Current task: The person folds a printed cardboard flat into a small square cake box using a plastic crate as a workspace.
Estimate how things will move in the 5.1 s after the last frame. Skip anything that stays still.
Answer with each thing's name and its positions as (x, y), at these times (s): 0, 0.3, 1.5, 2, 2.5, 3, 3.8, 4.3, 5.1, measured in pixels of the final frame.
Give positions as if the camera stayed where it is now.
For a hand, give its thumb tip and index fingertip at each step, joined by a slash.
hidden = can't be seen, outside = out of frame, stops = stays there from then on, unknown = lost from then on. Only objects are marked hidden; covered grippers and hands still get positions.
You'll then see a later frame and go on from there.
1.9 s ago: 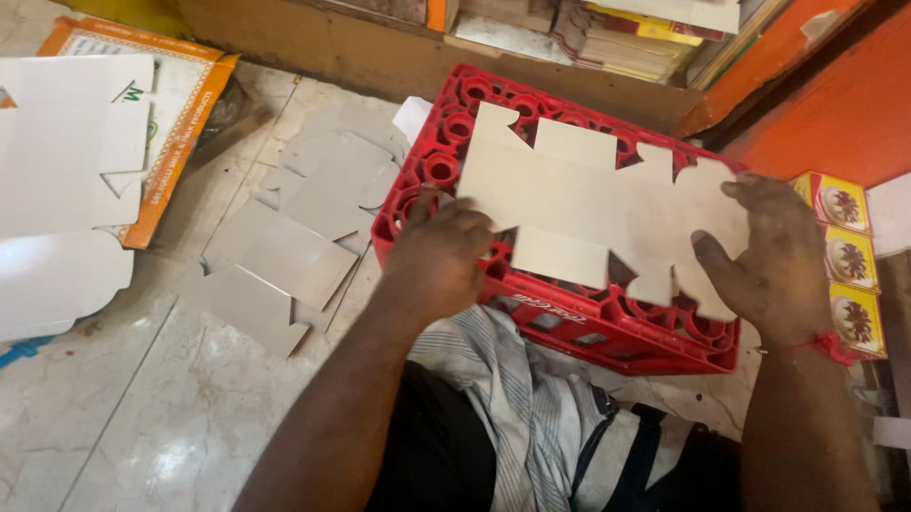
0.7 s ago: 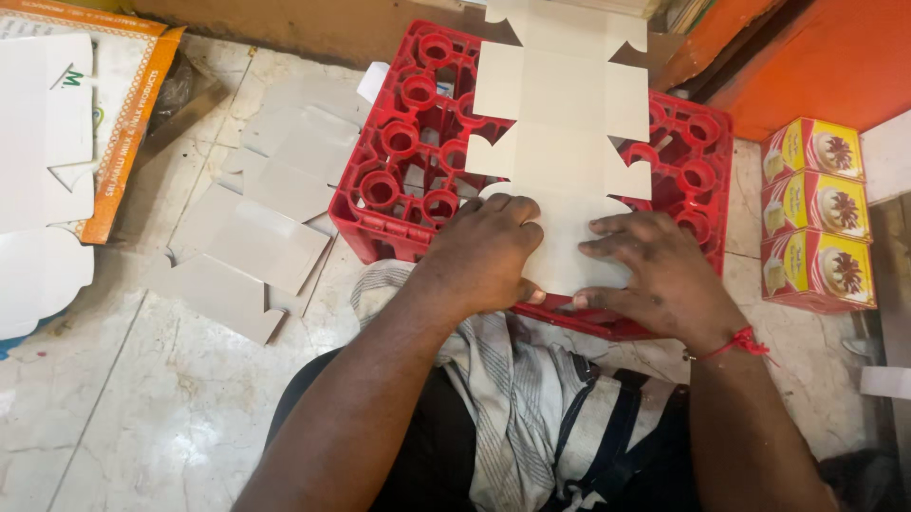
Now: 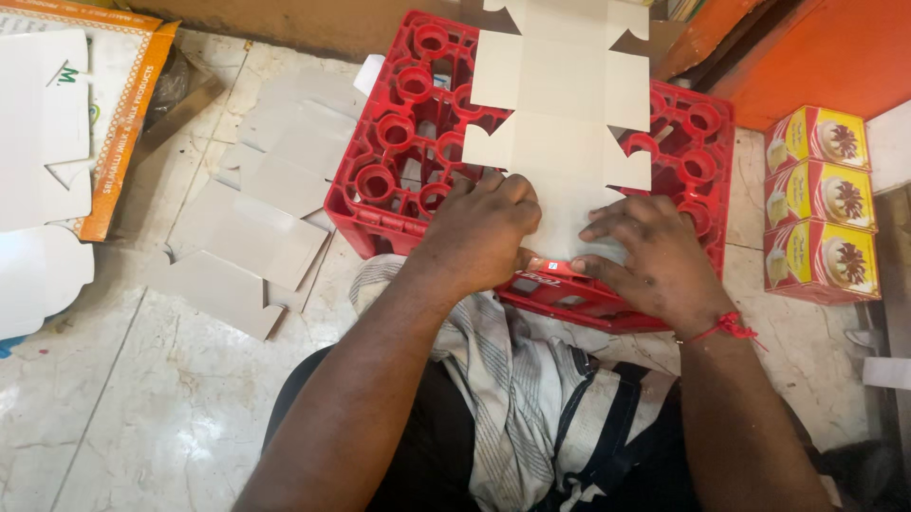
printed cardboard cake box flat: (559, 114) (556, 113) (572, 129) (567, 123) (571, 120) (577, 112) (575, 103) (573, 103) (455, 127)
left hand: (528, 266)/(527, 231) (525, 266)/(531, 209) (583, 240)/(553, 233) (578, 242)/(554, 232) (562, 220)/(519, 205) (558, 220)/(519, 204) (550, 229)/(532, 222) (513, 207)/(516, 179) (495, 226)/(518, 201)
right hand: (578, 269)/(590, 238) (575, 267)/(588, 224) (590, 230)/(621, 235) (593, 235)/(599, 230) (617, 230)/(636, 227) (620, 223)/(650, 220) (584, 265)/(608, 236) (551, 283)/(559, 247) (598, 248)/(608, 226)

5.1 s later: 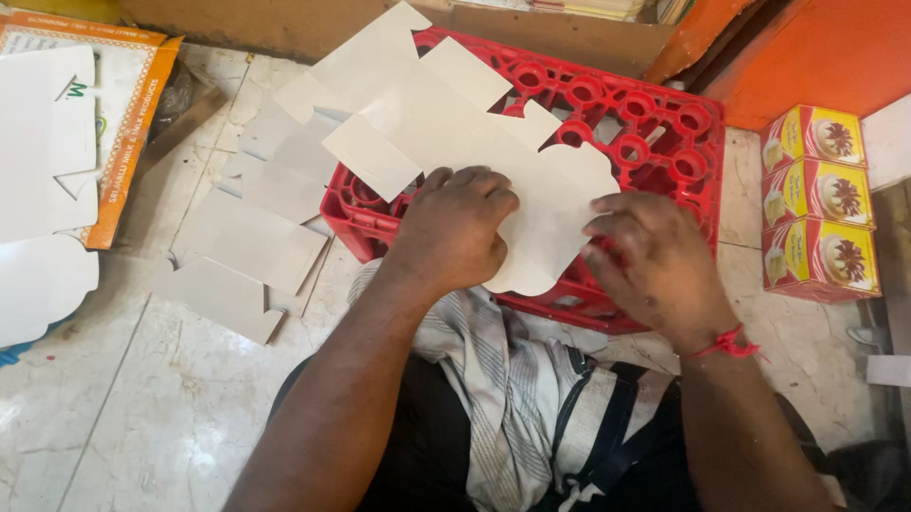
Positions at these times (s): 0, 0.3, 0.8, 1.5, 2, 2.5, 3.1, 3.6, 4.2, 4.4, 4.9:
printed cardboard cake box flat: (446, 137) (422, 162) (428, 166) (429, 175) (424, 177) (427, 177) (429, 177) (431, 179) (430, 182) (449, 179) (469, 170)
left hand: (488, 232)/(509, 207) (494, 232)/(481, 207) (510, 269)/(525, 234) (529, 225)/(532, 219) (536, 211)/(519, 196) (515, 215)/(508, 176) (504, 215)/(502, 183) (507, 215)/(504, 183) (509, 217)/(508, 187) (515, 262)/(505, 208) (505, 248)/(519, 229)
right hand: (590, 251)/(598, 229) (564, 278)/(586, 259) (586, 275)/(597, 243) (598, 230)/(606, 224) (579, 231)/(583, 214) (507, 302)/(527, 215) (529, 287)/(542, 223) (539, 293)/(580, 222) (497, 314)/(515, 215) (516, 305)/(543, 223) (534, 298)/(581, 211)

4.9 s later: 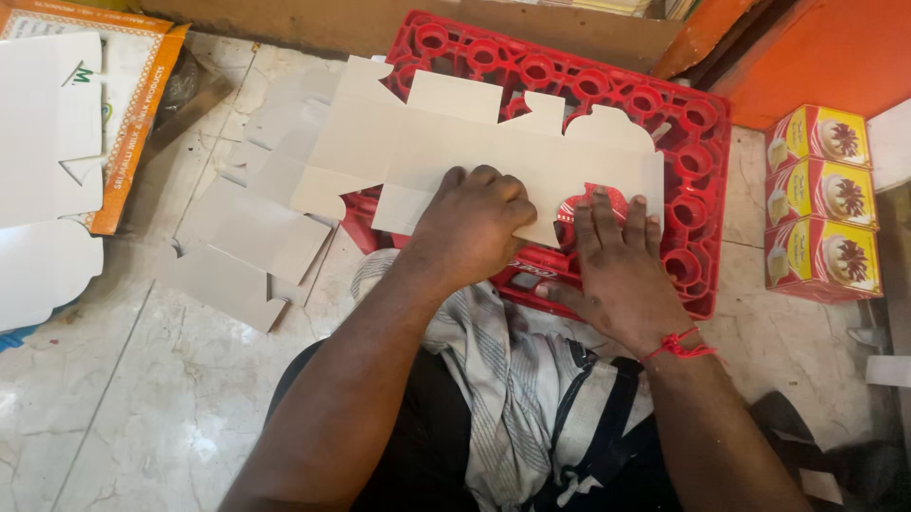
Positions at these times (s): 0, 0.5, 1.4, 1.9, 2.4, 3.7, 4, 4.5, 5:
printed cardboard cake box flat: (477, 161) (470, 172) (473, 175) (476, 174) (487, 177) (504, 180) (507, 180) (530, 174) (536, 170)
left hand: (511, 240)/(525, 221) (530, 206)/(518, 158) (494, 218)/(497, 191) (479, 208)/(493, 185) (506, 212)/(505, 178) (516, 223)/(525, 198) (509, 257)/(518, 197) (495, 243)/(496, 232) (518, 198)/(477, 162)
right hand: (539, 291)/(588, 204) (545, 298)/(583, 213) (524, 293)/(539, 217) (527, 290)/(536, 217) (524, 298)/(536, 206) (527, 299)/(535, 220) (529, 299)/(537, 223) (541, 290)/(555, 219) (543, 289)/(561, 215)

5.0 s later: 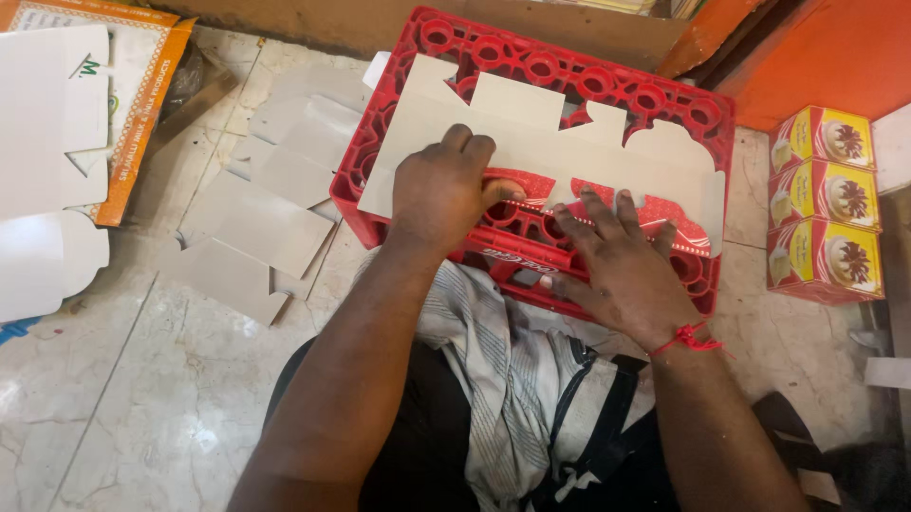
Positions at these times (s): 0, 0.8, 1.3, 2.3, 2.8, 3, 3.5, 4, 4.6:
printed cardboard cake box flat: (541, 165) (566, 180) (563, 181) (589, 185) (590, 186) (603, 183) (607, 185) (611, 185) (616, 191)
left hand: (523, 193)/(482, 156) (533, 209)/(523, 157) (481, 193)/(477, 149) (511, 211)/(513, 163) (507, 226)/(509, 177) (475, 270)/(485, 182) (472, 191)/(481, 177) (494, 175)/(483, 134) (506, 207)/(496, 194)
right hand: (545, 284)/(564, 211) (528, 311)/(549, 209) (528, 301)/(548, 214) (500, 301)/(529, 211) (498, 297)/(529, 210) (503, 292)/(541, 200) (513, 281)/(540, 208) (516, 279)/(545, 207) (541, 246)/(553, 209)

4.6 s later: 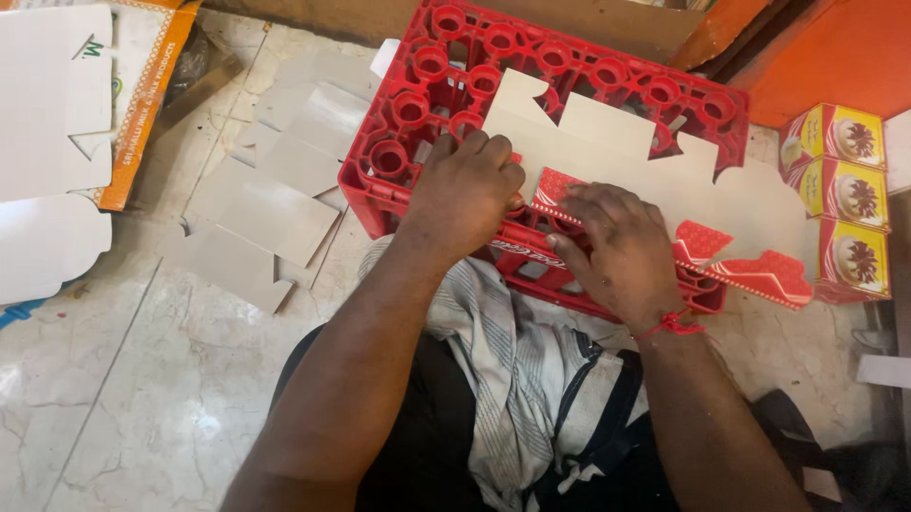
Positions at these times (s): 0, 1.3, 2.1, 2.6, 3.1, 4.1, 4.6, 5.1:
printed cardboard cake box flat: (629, 185) (705, 169) (691, 211) (649, 148) (567, 146) (635, 129) (600, 118) (682, 195)
left hand: (517, 200)/(507, 187) (573, 209)/(536, 206) (549, 190)/(541, 169) (505, 134)/(505, 128) (505, 166)/(510, 142) (607, 272)/(588, 241) (541, 225)/(544, 202) (535, 226)/(542, 219)
right hand: (552, 240)/(565, 202) (653, 203)/(664, 208) (641, 230)/(664, 219) (838, 210)/(864, 191) (688, 251)/(666, 209) (608, 251)/(605, 214) (672, 200)/(671, 198) (616, 249)/(617, 216)

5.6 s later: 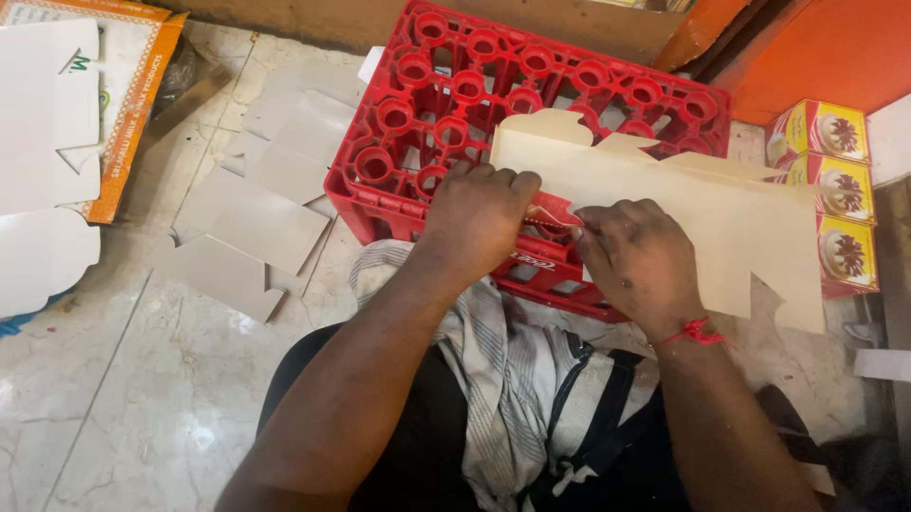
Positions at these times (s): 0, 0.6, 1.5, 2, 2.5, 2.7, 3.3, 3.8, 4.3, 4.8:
printed cardboard cake box flat: (663, 210) (659, 203) (672, 210) (670, 209) (639, 203) (641, 201) (638, 208) (636, 206) (616, 195) (610, 193)
left hand: (523, 205)/(525, 192) (519, 202)/(519, 144) (534, 205)/(533, 155) (504, 199)/(520, 160) (546, 223)/(549, 199) (548, 221)/(548, 203) (541, 225)/(548, 206) (550, 248)/(543, 195) (570, 250)/(555, 211) (566, 273)/(560, 207)
right hand: (583, 234)/(585, 220) (511, 276)/(535, 202) (535, 299)/(559, 213) (565, 301)/(590, 211) (586, 284)/(574, 228) (599, 271)/(587, 236) (574, 222)/(582, 192) (553, 291)/(584, 211) (565, 287)/(610, 209) (561, 297)/(580, 220)

